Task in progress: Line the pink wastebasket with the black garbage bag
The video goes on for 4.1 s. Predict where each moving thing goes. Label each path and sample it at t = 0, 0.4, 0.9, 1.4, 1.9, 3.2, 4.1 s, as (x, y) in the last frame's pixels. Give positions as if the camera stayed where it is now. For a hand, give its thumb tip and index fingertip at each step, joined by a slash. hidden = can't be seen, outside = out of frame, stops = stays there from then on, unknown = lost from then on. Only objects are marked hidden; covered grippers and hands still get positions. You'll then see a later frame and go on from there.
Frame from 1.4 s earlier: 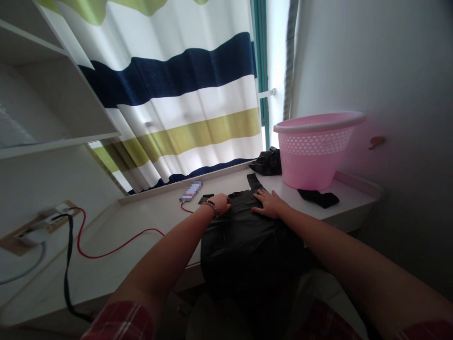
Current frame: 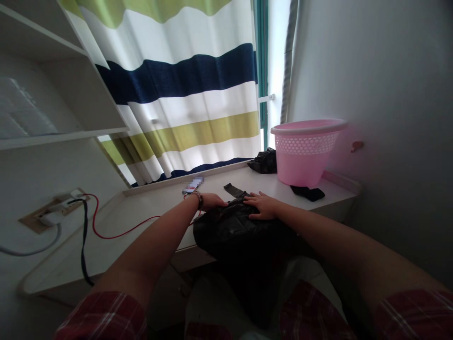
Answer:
black garbage bag: (241, 241) (243, 251) (239, 251) (241, 252) (240, 256) (242, 254) (245, 261)
left hand: (229, 207)/(227, 211) (229, 212)/(224, 215) (225, 204)/(224, 208) (218, 205)/(216, 206) (222, 208)/(221, 206) (228, 201)/(229, 204) (237, 214)/(238, 208)

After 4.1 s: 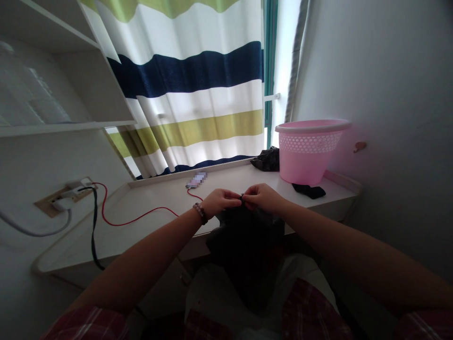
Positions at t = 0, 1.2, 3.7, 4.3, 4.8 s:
black garbage bag: (248, 247) (250, 248) (271, 228) (271, 268) (271, 261)
left hand: (241, 204)/(242, 199) (246, 206)/(243, 209) unknown
right hand: (242, 198)/(245, 202) (251, 204)/(248, 205) (358, 192)/(359, 200) (281, 233)/(282, 238) (293, 231)/(293, 218)

